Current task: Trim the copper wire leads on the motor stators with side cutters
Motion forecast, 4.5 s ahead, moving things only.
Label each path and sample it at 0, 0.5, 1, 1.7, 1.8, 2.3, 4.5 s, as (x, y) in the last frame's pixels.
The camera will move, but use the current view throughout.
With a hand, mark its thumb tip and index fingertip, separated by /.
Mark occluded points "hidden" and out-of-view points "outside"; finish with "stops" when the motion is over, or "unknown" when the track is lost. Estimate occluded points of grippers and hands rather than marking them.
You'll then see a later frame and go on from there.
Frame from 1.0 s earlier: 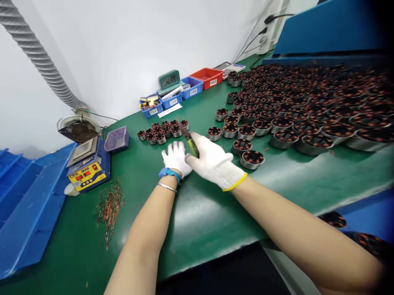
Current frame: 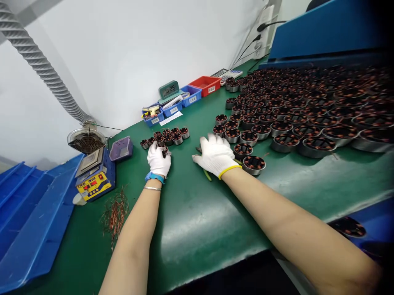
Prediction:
copper-wound motor stator: (163, 151) (165, 212) (166, 209) (169, 213) (168, 212) (167, 212) (170, 212)
left hand: (168, 154)/(165, 151) (176, 216)/(154, 194) (177, 213)/(156, 186) (178, 218)/(153, 184) (178, 216)/(151, 184) (177, 218)/(151, 183) (171, 213)/(171, 209)
right hand: (192, 156)/(199, 141) (173, 222)/(170, 203) (178, 199)/(187, 202) (165, 204)/(165, 202) (166, 203)/(167, 201) (173, 202)/(174, 202) unknown

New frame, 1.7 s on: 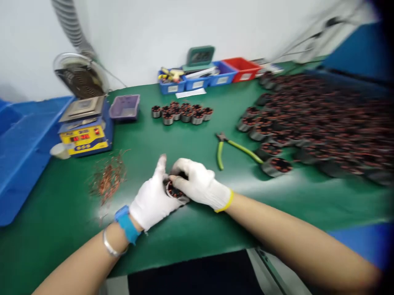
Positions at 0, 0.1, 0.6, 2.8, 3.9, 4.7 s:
copper-wound motor stator: (175, 189) (175, 188) (174, 188) (176, 189) (183, 202) (181, 196)
left hand: (187, 197)/(163, 155) (187, 195)/(161, 155) (188, 197)/(161, 154) (180, 190)/(179, 186) (192, 219)/(169, 219) (165, 187)/(173, 193)
right hand: (175, 180)/(174, 178) (177, 179)/(177, 177) (186, 180)/(185, 180) unknown

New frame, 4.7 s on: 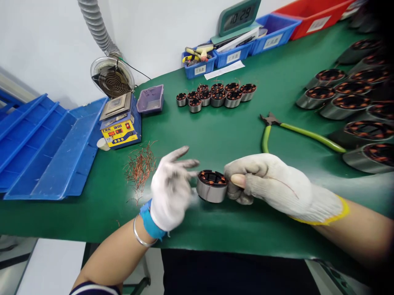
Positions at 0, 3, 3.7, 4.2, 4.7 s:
green-handled side cutters: (276, 128) hidden (217, 178) (214, 178) (213, 182)
copper-wound motor stator: (212, 186) (180, 166) (182, 166) (183, 166) (182, 172)
left hand: (193, 176)/(203, 183) (186, 163)/(187, 167) (187, 163)/(189, 165) (187, 164)/(189, 164) (186, 172)/(182, 171)

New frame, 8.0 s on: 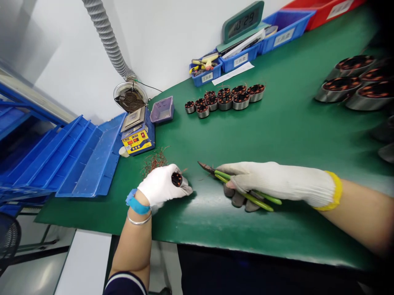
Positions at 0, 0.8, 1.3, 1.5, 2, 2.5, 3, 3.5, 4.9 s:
green-handled side cutters: (223, 176) (356, 73) (256, 133) (244, 149) (245, 150) (245, 150) (245, 150) (262, 136) (262, 139)
copper-wound motor stator: (177, 179) (283, 142) outside outside outside outside outside outside hidden
copper-wound motor stator: (241, 101) (241, 101) (241, 101) (241, 101) (241, 101) (237, 102) (214, 129) (213, 131) (209, 180)
copper-wound motor stator: (256, 93) (256, 93) (256, 93) (256, 93) (256, 93) (254, 93) (231, 131) stops
left hand: (190, 190)/(181, 181) (348, 188)/(333, 137) (207, 144)/(187, 136) (205, 142)/(186, 132) (210, 144)/(193, 134) (214, 142)/(198, 132) (210, 146)/(195, 128) (223, 136)/(210, 115) (230, 198)/(204, 149)
right hand: (225, 188)/(216, 178) (333, 89)/(301, 78) (250, 145)/(253, 134) (245, 147)/(251, 129) (293, 94)/(317, 79) (243, 99)/(257, 80) (230, 151)/(236, 121) (269, 144)/(270, 132) (229, 189)/(220, 168)

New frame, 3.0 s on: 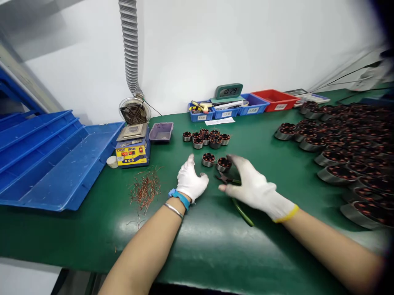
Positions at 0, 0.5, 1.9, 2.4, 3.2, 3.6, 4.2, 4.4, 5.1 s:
green-handled side cutters: (233, 188) (244, 175) stops
copper-wound motor stator: (209, 160) (208, 161) (204, 207) stops
left hand: (204, 174)/(192, 154) (215, 168)/(207, 147) (221, 228)/(200, 176) (217, 217)/(198, 173) (214, 217)/(198, 172) (212, 217)/(198, 173) (213, 221)/(201, 174) (212, 222)/(203, 176) (216, 218)/(209, 184)
right hand: (221, 182)/(227, 157) (250, 183)/(250, 174) (219, 219)/(210, 196) (214, 194)/(214, 197) (204, 198)/(203, 186) (220, 200)/(221, 202) (218, 205)/(216, 207) (223, 201)/(223, 203) (216, 208)/(215, 214)

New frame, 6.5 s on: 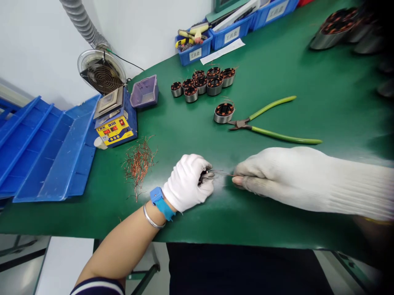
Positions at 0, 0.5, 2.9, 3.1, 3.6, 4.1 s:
copper-wound motor stator: (205, 176) (207, 177) (203, 175) (205, 174) (208, 179) (209, 187)
left hand: (207, 177)/(210, 170) (209, 175)/(210, 174) (156, 155)/(172, 163) (201, 159)/(212, 180) (191, 165)/(196, 173) (198, 168)/(187, 181)
right hand: (232, 177)/(255, 189) (217, 171)/(220, 169) (214, 176)/(226, 186) stops

